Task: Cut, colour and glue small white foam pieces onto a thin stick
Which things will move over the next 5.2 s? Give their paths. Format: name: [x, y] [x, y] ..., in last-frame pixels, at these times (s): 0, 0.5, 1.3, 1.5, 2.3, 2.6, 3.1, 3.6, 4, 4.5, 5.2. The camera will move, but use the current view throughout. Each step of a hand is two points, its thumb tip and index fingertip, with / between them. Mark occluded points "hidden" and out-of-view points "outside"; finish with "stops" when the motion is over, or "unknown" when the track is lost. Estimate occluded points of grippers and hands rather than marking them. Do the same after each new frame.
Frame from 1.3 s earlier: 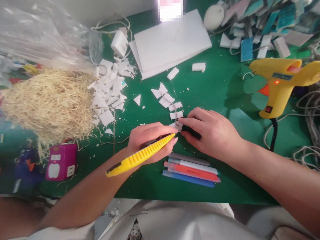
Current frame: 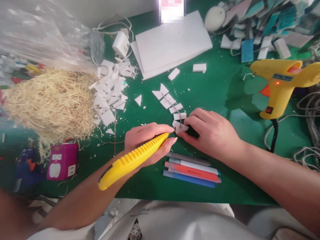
yellow utility knife: [136, 158] [142, 162] [152, 164] [148, 163] [143, 165] [145, 165] [134, 160] [141, 158] [152, 169] [134, 152] [138, 148]
left hand: [174, 134]/[173, 132] [173, 140]/[176, 135] [175, 136]/[180, 134] [175, 136]/[179, 135] [171, 136]/[178, 134] [173, 137]/[179, 136] [168, 136]/[174, 132] [172, 136]/[176, 133] [177, 138]/[182, 138] [167, 136]/[172, 133] [169, 141]/[176, 138]
right hand: [181, 129]/[186, 128] [180, 129]/[188, 130] [184, 127]/[189, 133] [184, 127]/[189, 134] [183, 128]/[190, 133] [183, 128]/[190, 134] [183, 128]/[190, 132] [183, 128]/[189, 131] [184, 127]/[190, 132] [184, 127]/[186, 129] [187, 127]/[183, 126]

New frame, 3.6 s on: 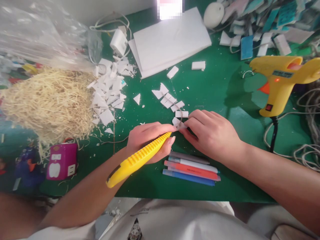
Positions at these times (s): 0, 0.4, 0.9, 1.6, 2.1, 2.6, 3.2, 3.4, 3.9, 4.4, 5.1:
yellow utility knife: [140, 157] [151, 167] [132, 151] [137, 147] [138, 147] [141, 155] [152, 174] [154, 176] [131, 149] [133, 151] [138, 160]
left hand: [171, 135]/[175, 131] [176, 137]/[181, 136] [166, 134]/[171, 132] [168, 139]/[175, 137] [168, 139]/[175, 135] [171, 142]/[177, 137] [175, 148]/[179, 141] [177, 149]/[180, 142] [164, 132]/[169, 130] [169, 132]/[170, 131] [173, 135]/[172, 131]
right hand: [182, 126]/[188, 129] [183, 126]/[189, 131] [184, 126]/[185, 128] [186, 125]/[182, 124] [187, 125]/[182, 125] [181, 130]/[180, 125] [183, 128]/[181, 127] [184, 128]/[181, 127] [182, 129]/[180, 125] [180, 129]/[182, 127] [180, 127]/[186, 129]

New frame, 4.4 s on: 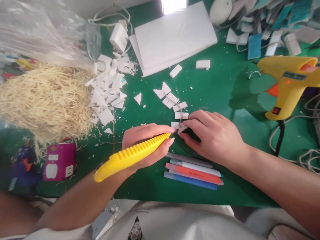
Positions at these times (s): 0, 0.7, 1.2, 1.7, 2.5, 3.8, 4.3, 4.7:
yellow utility knife: [134, 155] [140, 165] [147, 170] [120, 177] [140, 155] [154, 156] [155, 156] [158, 157]
left hand: [172, 135]/[173, 133] [176, 138]/[175, 134] [177, 138]/[179, 137] [160, 141]/[166, 135] [171, 139]/[176, 126] [175, 143]/[191, 129] [176, 143]/[191, 129] [179, 143]/[188, 129]
right hand: [183, 131]/[185, 129] [183, 129]/[189, 131] [183, 129]/[190, 131] [183, 131]/[186, 128] [193, 120]/[180, 115] [192, 119]/[182, 115] stops

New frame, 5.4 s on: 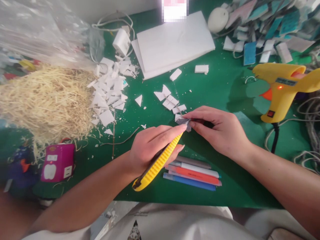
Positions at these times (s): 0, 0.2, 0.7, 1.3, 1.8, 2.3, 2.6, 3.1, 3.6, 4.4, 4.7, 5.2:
yellow utility knife: [159, 160] [159, 160] [152, 160] [153, 157] [152, 157] [152, 157] [152, 158] [153, 157] [152, 158] [155, 161] [153, 158] [154, 161]
left hand: [179, 143]/[189, 132] [179, 145]/[190, 132] [173, 149]/[183, 137] [175, 148]/[184, 136] [174, 146]/[185, 136] [173, 146]/[184, 136] [172, 149]/[183, 137] [173, 149]/[182, 137] [171, 145]/[183, 137] stops

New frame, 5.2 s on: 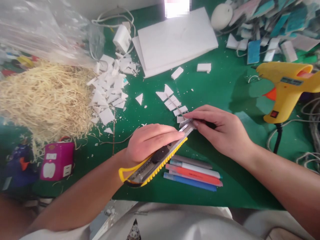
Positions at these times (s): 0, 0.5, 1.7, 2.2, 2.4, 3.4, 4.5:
yellow utility knife: [155, 161] [155, 160] [158, 159] [158, 160] [158, 159] [146, 134] [152, 149]
left hand: [175, 144]/[186, 137] [175, 144]/[187, 137] [181, 146]/[188, 135] [183, 146]/[188, 136] [182, 145]/[185, 134] [173, 132]/[177, 123] [178, 141]/[183, 131]

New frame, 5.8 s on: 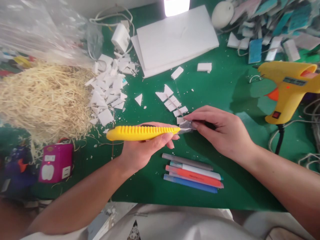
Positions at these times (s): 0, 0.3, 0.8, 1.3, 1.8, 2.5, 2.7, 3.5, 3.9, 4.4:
yellow utility knife: [145, 133] [147, 142] [147, 148] [149, 150] [151, 154] [152, 156] [151, 154] [135, 149] [137, 153] [140, 151]
left hand: [173, 133]/[177, 129] [174, 139]/[179, 129] [176, 140]/[180, 130] [178, 143]/[182, 134] [176, 144]/[182, 133] [178, 147]/[185, 137] [177, 145]/[185, 134] [167, 137]/[170, 125] [170, 142]/[174, 133] [171, 142]/[176, 134]
right hand: [195, 122]/[183, 122] [194, 122]/[182, 122] [195, 122]/[183, 122] [195, 122]/[183, 121] [195, 122]/[183, 121] [194, 122]/[183, 121] [195, 122]/[183, 121] [194, 121]/[184, 116] [199, 126]/[189, 129] [205, 129]/[190, 127]

